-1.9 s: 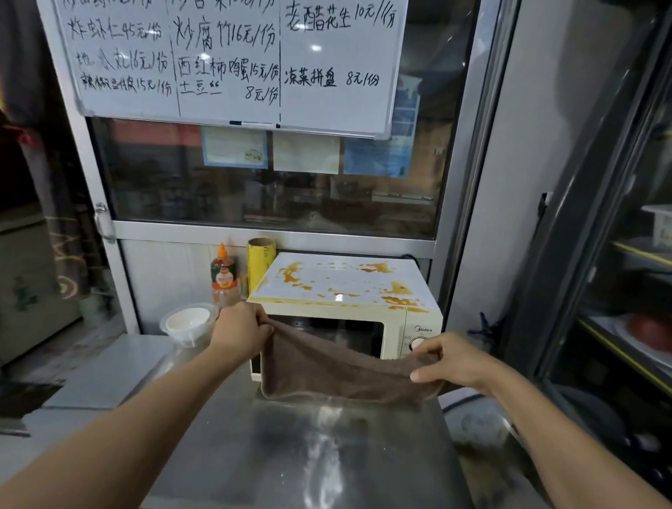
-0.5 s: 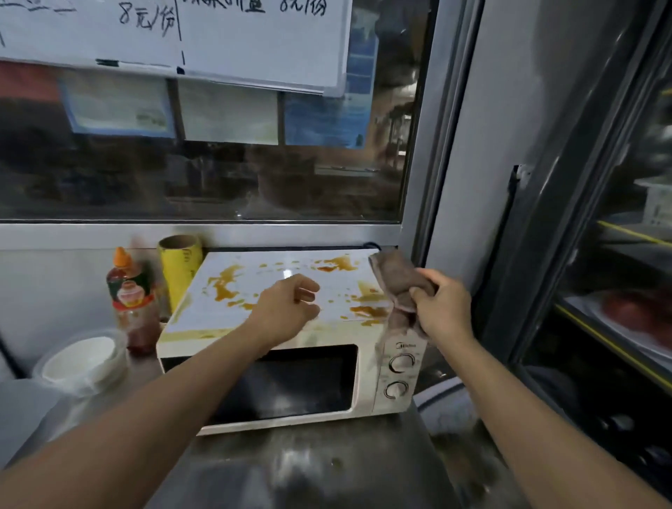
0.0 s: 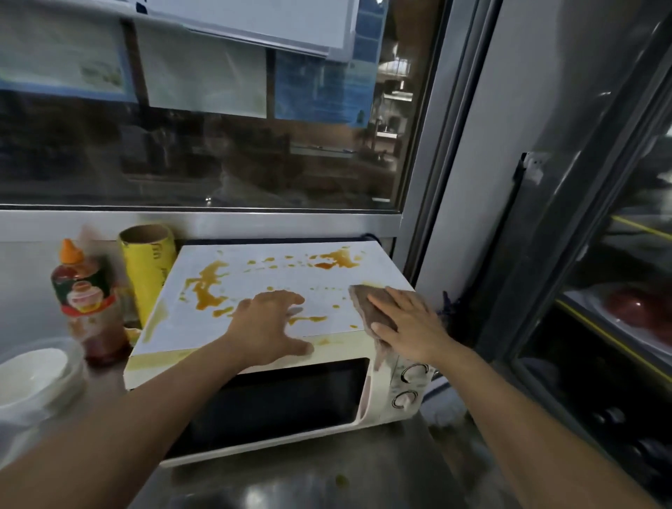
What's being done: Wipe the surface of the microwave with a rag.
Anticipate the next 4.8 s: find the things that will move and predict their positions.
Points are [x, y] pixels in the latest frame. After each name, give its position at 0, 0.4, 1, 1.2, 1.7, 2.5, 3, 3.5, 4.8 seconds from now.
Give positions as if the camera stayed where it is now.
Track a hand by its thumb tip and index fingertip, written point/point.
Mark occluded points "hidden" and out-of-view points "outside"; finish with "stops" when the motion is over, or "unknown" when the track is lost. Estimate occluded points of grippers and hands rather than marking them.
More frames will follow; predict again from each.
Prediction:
brown rag: [375, 312] [353, 300] [351, 258] [308, 268] [284, 267] [250, 257] [221, 259] [220, 286] [272, 332]
left hand: [315, 342]/[304, 293] [310, 347]/[293, 292] [300, 306]/[281, 270] [301, 305]/[280, 270] [297, 303]/[276, 265] [211, 306]/[191, 274] [197, 311]/[178, 276] [180, 339]/[148, 300] [185, 367]/[172, 319]
right hand: [373, 321]/[368, 291] [351, 310]/[342, 285] [346, 263]/[343, 246] [310, 272]/[294, 258] [285, 275]/[267, 260] [249, 258]/[239, 243] [222, 257]/[208, 245] [216, 289]/[201, 271] [269, 337]/[262, 309]

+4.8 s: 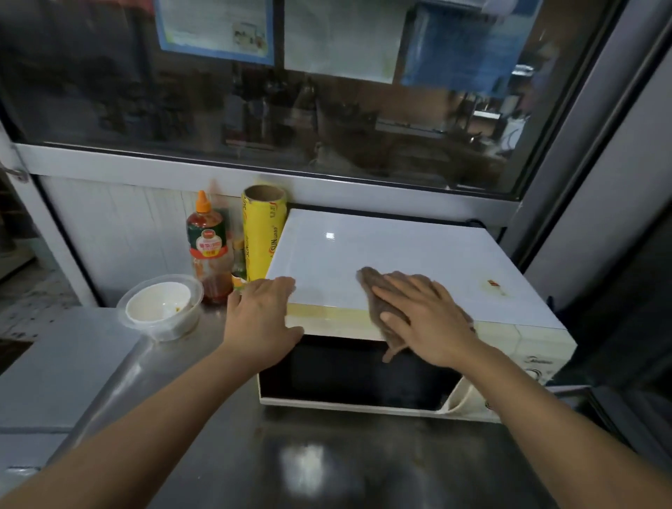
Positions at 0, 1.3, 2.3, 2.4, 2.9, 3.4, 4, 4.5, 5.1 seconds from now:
brown rag: [384, 304] [525, 330] [314, 310] [341, 310] [463, 327] [513, 350] [433, 371] [431, 413] [621, 328]
left hand: [302, 320]/[293, 274] [355, 340]/[357, 307] [242, 339]/[245, 289] [257, 341]/[268, 294] [330, 350]/[337, 299] [488, 342]/[494, 357] [402, 337]/[426, 333] [389, 405]/[408, 355] [473, 336]/[462, 286]
right hand: [384, 308]/[374, 279] [532, 345]/[518, 318] [316, 347]/[277, 316] [348, 348]/[308, 315] [480, 389]/[444, 328] [508, 375]/[533, 309] [482, 348]/[470, 350] [462, 435]/[465, 392] [647, 327]/[633, 298]

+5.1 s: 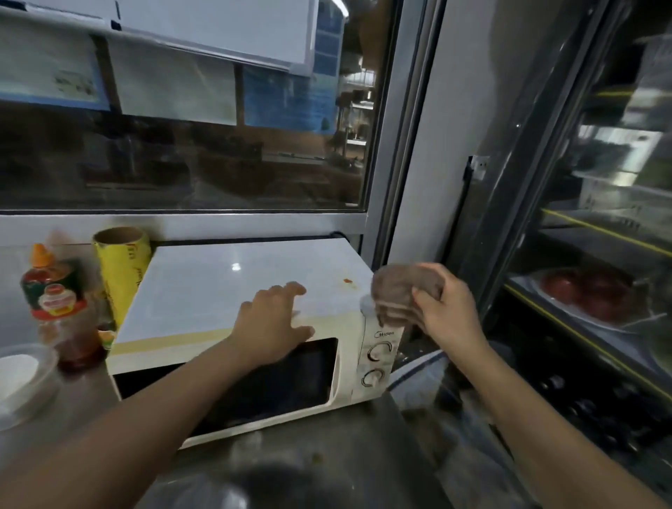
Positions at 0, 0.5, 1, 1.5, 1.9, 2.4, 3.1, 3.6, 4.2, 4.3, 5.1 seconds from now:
brown rag: [401, 291] [381, 300] [357, 270] [340, 250] [337, 246] [316, 248] [305, 247] [199, 253] [178, 257] [176, 257] [161, 275]
left hand: [314, 324]/[305, 286] [307, 283]/[302, 265] [297, 259]/[290, 255] [300, 256]/[290, 249] [293, 260]/[287, 249] [226, 263]/[221, 250] [207, 268]/[210, 252] [183, 282]/[183, 264] [155, 296]/[161, 274] [154, 297]/[160, 276] [140, 311]/[137, 291]
right hand: [414, 286]/[403, 269] [374, 288]/[374, 272] [351, 265]/[351, 262] [338, 241]/[335, 234] [334, 240]/[330, 241] [312, 240]/[307, 234] [304, 244]/[298, 233] [198, 250]/[185, 235] [177, 252]/[158, 239] [173, 251]/[157, 242] [158, 272]/[137, 270]

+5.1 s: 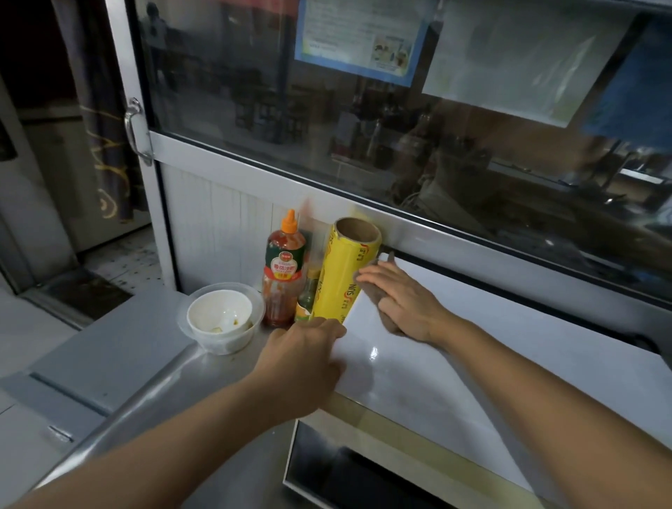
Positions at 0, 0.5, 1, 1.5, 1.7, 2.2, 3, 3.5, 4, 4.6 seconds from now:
brown rag: [380, 298] [422, 311] [495, 384] [596, 454] [610, 402] outside outside [543, 488] outside [349, 397]
left hand: [350, 349]/[355, 317] [366, 352]/[371, 319] [412, 385]/[420, 369] [483, 414]/[480, 392] [515, 436]/[507, 419] [522, 450]/[498, 415] [469, 438]/[468, 411] [450, 451]/[436, 411] [363, 409]/[358, 374] [281, 382]/[305, 338]
right hand: [381, 297]/[357, 277] [428, 309]/[404, 280] [501, 383]/[470, 345] [613, 464]/[561, 406] [621, 403]/[590, 357] outside/[666, 394] outside outside/[537, 455] outside/[612, 471] [329, 453]/[358, 367]

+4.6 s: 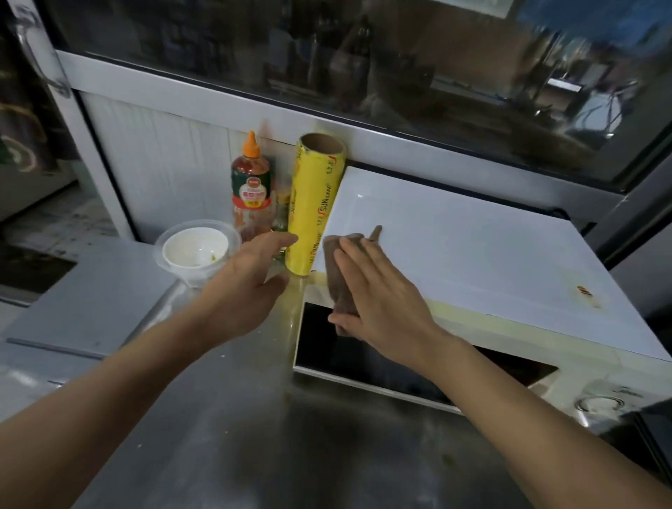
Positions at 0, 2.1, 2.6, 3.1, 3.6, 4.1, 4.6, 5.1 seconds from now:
brown rag: [341, 278] [611, 367] [652, 400] [604, 402] [594, 407] [532, 403] [541, 387] [519, 414]
left hand: [283, 273]/[297, 235] [465, 321]/[450, 313] [465, 318]/[448, 308] [460, 316]/[448, 307] [459, 316]/[447, 311] [458, 315]/[447, 309] [459, 316]/[448, 312] [459, 314]/[447, 306]
right hand: [332, 322]/[346, 254] [615, 397]/[607, 365] [652, 411]/[660, 390] [567, 412]/[575, 398] [590, 415]/[615, 392] [517, 406]/[543, 403] [540, 392]/[561, 387] [506, 419]/[532, 412]

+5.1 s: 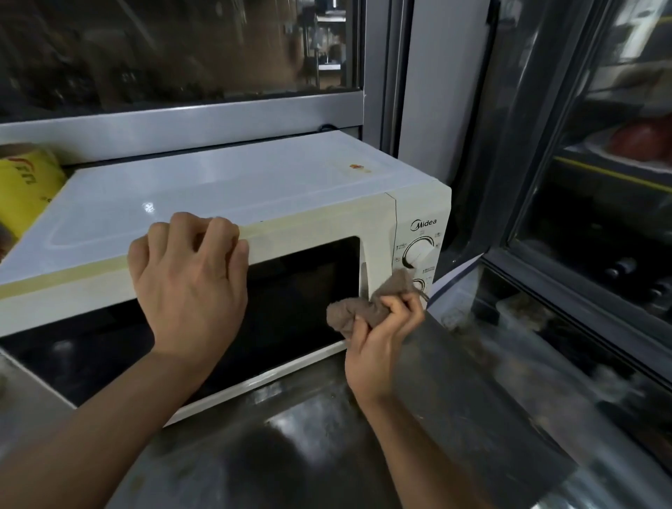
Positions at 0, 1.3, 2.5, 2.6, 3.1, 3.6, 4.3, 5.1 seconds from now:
brown rag: [370, 305] [421, 250] [410, 284] [410, 286] [425, 286] [431, 303] [422, 314] [403, 293]
left hand: [229, 237]/[217, 239] [232, 238]/[219, 239] [231, 237]/[217, 236] [232, 238]/[219, 236] [235, 235]/[218, 235] [233, 236]/[216, 235] [244, 233]/[228, 232] [232, 236]/[219, 237]
right hand: [364, 318]/[377, 295] [439, 250]/[444, 227] [423, 287]/[421, 273] [419, 291]/[412, 276] [439, 283]/[435, 264] [440, 305]/[444, 293] [436, 318]/[427, 307] [412, 284]/[411, 273]

